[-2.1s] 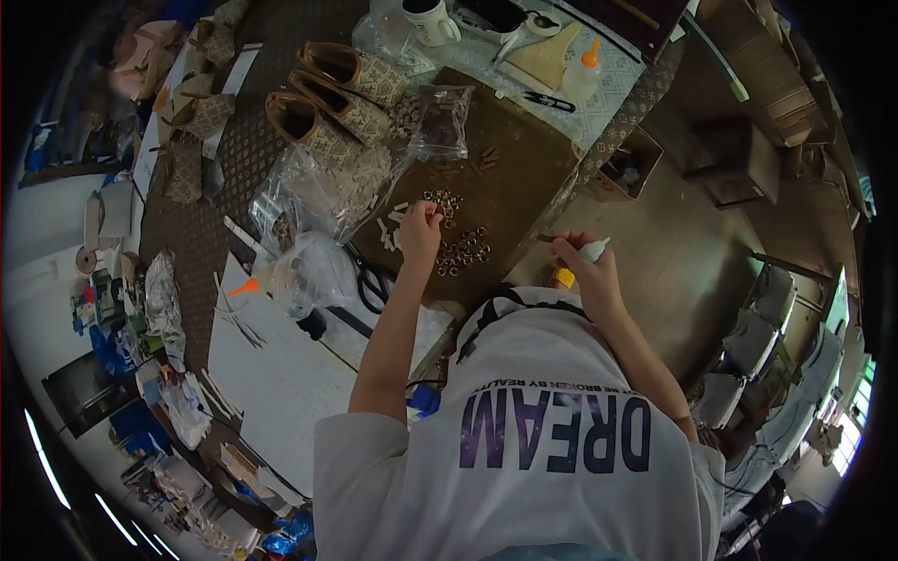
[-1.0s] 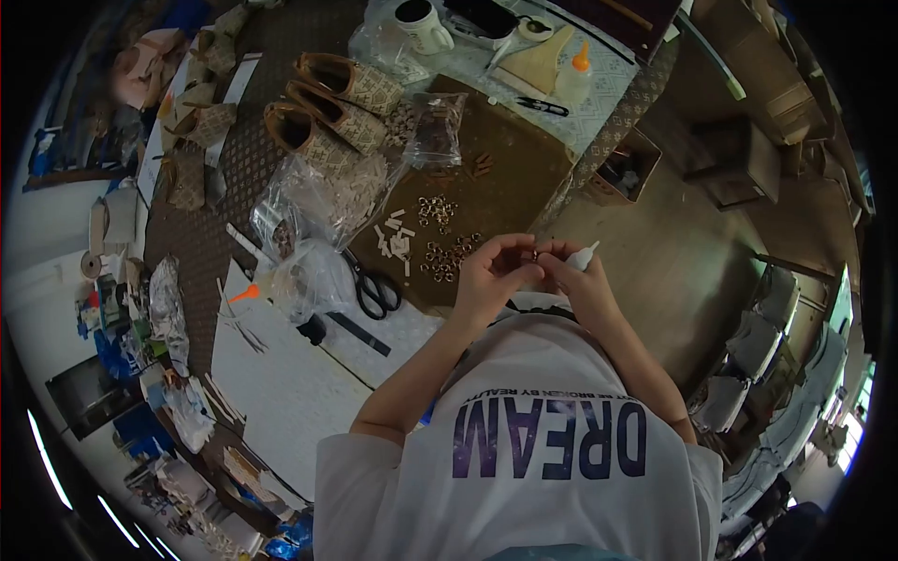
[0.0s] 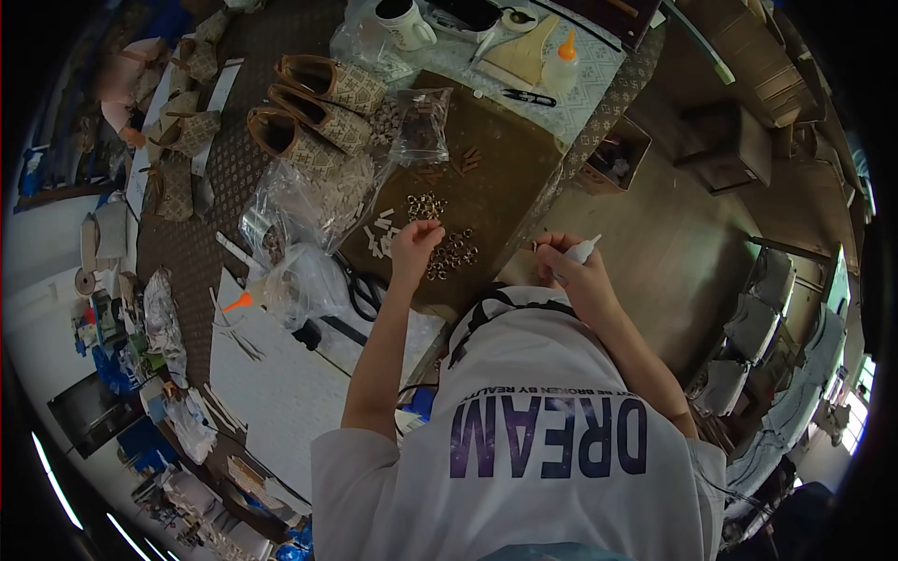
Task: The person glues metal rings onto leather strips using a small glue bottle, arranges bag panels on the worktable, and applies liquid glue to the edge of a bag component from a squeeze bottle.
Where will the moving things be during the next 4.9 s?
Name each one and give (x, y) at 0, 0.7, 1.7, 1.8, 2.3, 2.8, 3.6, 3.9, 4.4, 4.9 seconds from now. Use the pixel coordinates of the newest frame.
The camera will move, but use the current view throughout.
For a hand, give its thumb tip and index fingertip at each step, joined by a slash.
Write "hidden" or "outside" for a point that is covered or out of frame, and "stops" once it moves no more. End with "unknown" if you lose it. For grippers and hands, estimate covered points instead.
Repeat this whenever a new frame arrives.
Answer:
small white glue bottle: (581, 252) (579, 248) (578, 251) (578, 252) (576, 253) (577, 253) (575, 254) (570, 259) (573, 272) (583, 254)
small metal ring: hidden (424, 235) (438, 241) (439, 242) (441, 247) (441, 246) (501, 256) (523, 260) (529, 261) (528, 244)
left hand: (440, 232)/(436, 226) (410, 232)/(414, 221) (426, 240)/(428, 233) (427, 242)/(431, 232) (429, 247)/(433, 238) (430, 246)/(433, 242) (448, 235)/(453, 231) (510, 254)/(521, 244) (521, 259)/(524, 249) (521, 249)/(522, 235)
right hand: (545, 248)/(541, 246) (544, 245)/(538, 242) (542, 249)/(537, 245) (542, 249)/(537, 245) (541, 248)/(537, 246) (541, 248)/(537, 248) (539, 252)/(534, 248) (534, 257)/(531, 252) (541, 268)/(543, 262) (566, 267)/(578, 247)

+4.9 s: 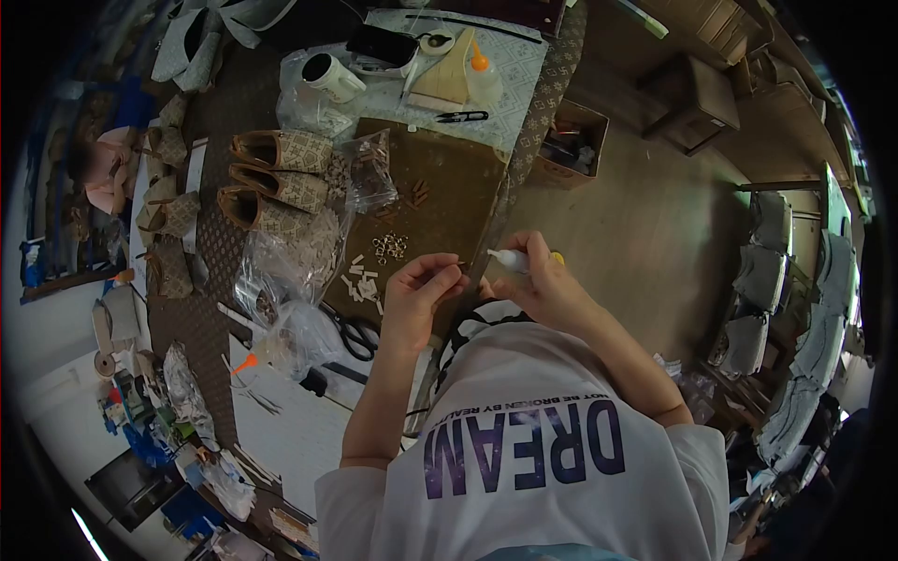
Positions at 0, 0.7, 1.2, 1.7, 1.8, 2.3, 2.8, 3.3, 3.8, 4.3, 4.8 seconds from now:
small white glue bottle: (514, 261) (504, 268) (526, 241) (532, 240) (531, 240) (529, 233) (524, 233) (523, 237) (538, 255) (544, 261) (523, 266)
small metal ring: (459, 265) (458, 261) (458, 259) (461, 261) (460, 260) (447, 272) (435, 277) (425, 279) hidden hidden hidden
left hand: (452, 272)/(452, 258) (449, 266)/(450, 254) (450, 265)/(450, 252) (454, 266)/(454, 256) (454, 267)/(452, 257) (441, 275)/(418, 281) (430, 281)/(405, 296) (420, 280)/(404, 293) (420, 258)/(417, 255) (411, 205)/(405, 198) (412, 208)/(406, 208)
right hand: (498, 278)/(509, 255) (500, 282)/(503, 258) (514, 252)/(523, 234) (517, 246)/(522, 230) (517, 246)/(520, 232) (519, 239)/(515, 229) (516, 239)/(510, 233) (511, 244)/(510, 237) (502, 250)/(510, 246) (510, 253)/(511, 254) (489, 262)/(489, 263)

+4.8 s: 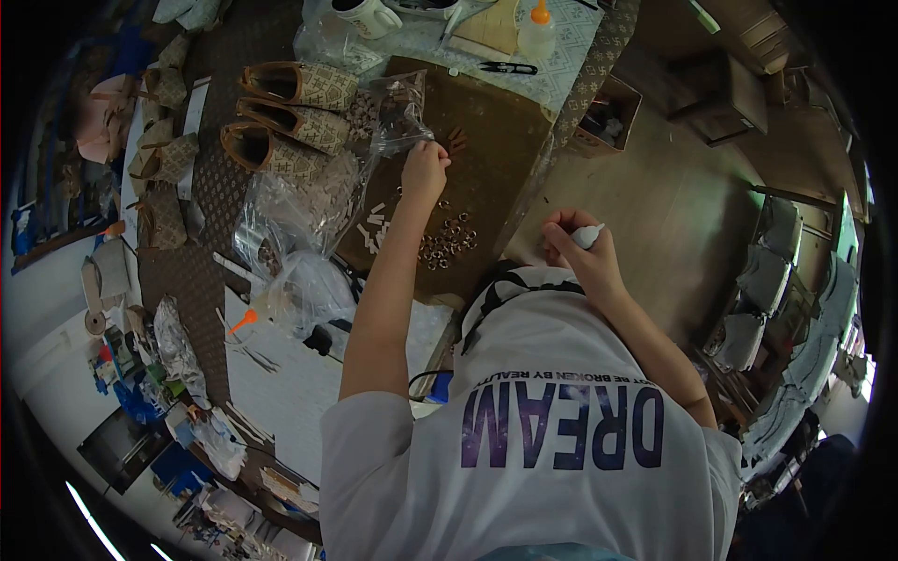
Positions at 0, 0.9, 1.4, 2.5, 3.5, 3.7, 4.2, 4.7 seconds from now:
small white glue bottle: (585, 237) (578, 228) (588, 225) (603, 237) (600, 239) (578, 235) (571, 244) (568, 241)
small metal ring: hidden (411, 214) (512, 221) (550, 236) (543, 231) (526, 222) stops
short brown leather strip: hidden (527, 217) (541, 216) (556, 234) (548, 229) (531, 220) stops
left hand: (447, 157)/(441, 156) (411, 212)/(403, 212) (499, 217)/(505, 205) (541, 236)/(548, 223) (537, 237)/(537, 221) (518, 229)/(519, 213) (513, 231)/(514, 215) unknown
right hand: (550, 227)/(547, 228) (541, 224)/(538, 219) (554, 219)/(546, 219) (567, 238)/(559, 228) (573, 238)/(579, 223) (570, 252)/(575, 231) (562, 259)/(568, 235) (561, 255)/(566, 230)

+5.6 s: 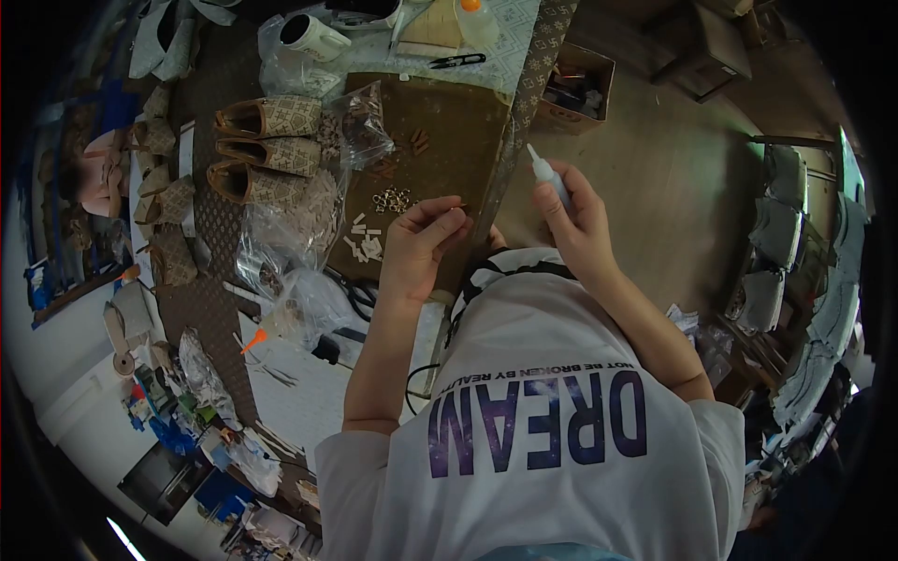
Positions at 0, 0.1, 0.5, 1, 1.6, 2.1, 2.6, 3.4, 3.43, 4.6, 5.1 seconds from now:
small white glue bottle: (549, 178) (549, 178) (512, 223) (509, 225) (511, 217) (508, 223) (509, 224) (540, 183) (540, 184) (500, 186) (473, 190)
small metal ring: (462, 208) (462, 208) (460, 210) (463, 215) (460, 212) hidden hidden (466, 216) (466, 216) (419, 235) (386, 261)
right hand: (537, 186)/(535, 170) (539, 185)/(534, 172) (501, 238)/(505, 215) (500, 238)/(505, 218) (501, 231)/(505, 211) (499, 234)/(505, 215) (501, 237)/(506, 216) (533, 191)/(526, 177) (533, 191)/(526, 178) (490, 197)/(490, 181) (463, 202)/(463, 185)

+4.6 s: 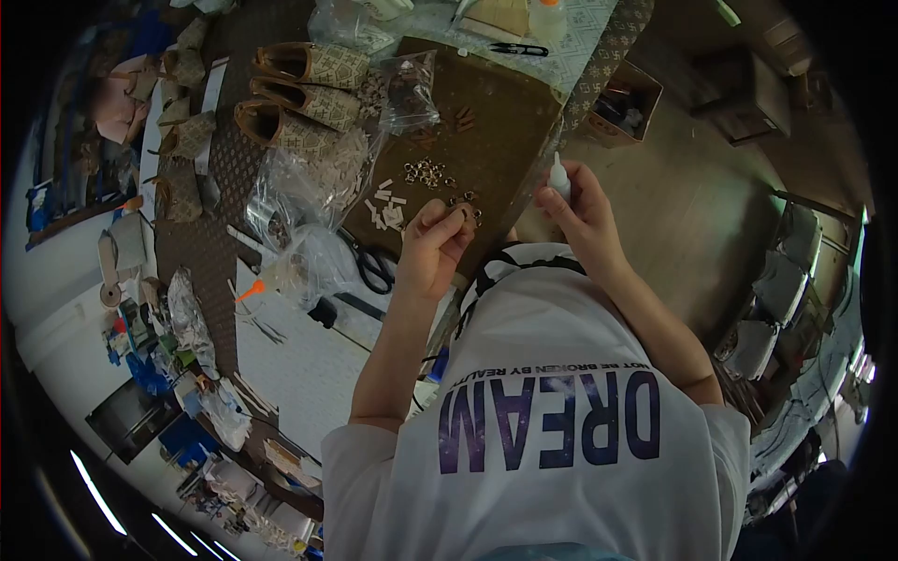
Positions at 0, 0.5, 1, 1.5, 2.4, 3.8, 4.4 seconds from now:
small white glue bottle: (558, 181) (534, 177) (515, 193) (496, 167) (447, 74) stops
pile of metal rings with leather loops: (469, 208) (469, 208) (469, 208) (469, 208) (469, 208) (449, 221) (450, 224)
small metal ring: (462, 212) (416, 232) (419, 250) hidden hidden hidden hidden
left hand: (456, 216)/(430, 228) (412, 236)/(393, 257) (420, 255)/(403, 252) (430, 230)/(425, 227) (396, 233)/(390, 223) (450, 247)/(409, 210) (435, 233)/(425, 216)
right hand: (547, 189)/(547, 174) (517, 189)/(519, 172) (495, 208)/(497, 185) (483, 186)/(480, 165) (455, 80)/(445, 61) (462, 239)/(430, 199) (437, 226)/(434, 207)

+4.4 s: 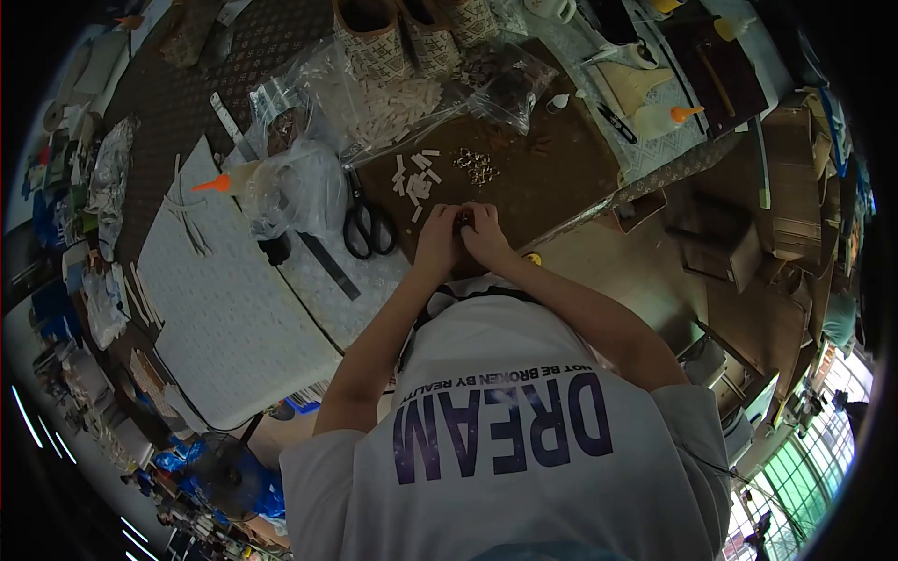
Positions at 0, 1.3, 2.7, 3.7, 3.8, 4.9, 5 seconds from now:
pile of metal rings with leather loops: (462, 224) (545, 244) hidden (546, 287) (562, 296) (647, 439) (654, 442)
left hand: (461, 231)/(461, 210) (494, 228)/(483, 206) (526, 248)/(519, 246) (470, 225)/(472, 226) (510, 229)/(514, 233) (671, 456)/(674, 456) (682, 453)/(683, 454)
right hand: (463, 225)/(467, 204) (550, 213)/(546, 223) (501, 223)/(488, 240) (568, 259)/(560, 267) (587, 270)/(580, 279) (668, 446)/(669, 445) (671, 451)/(673, 451)

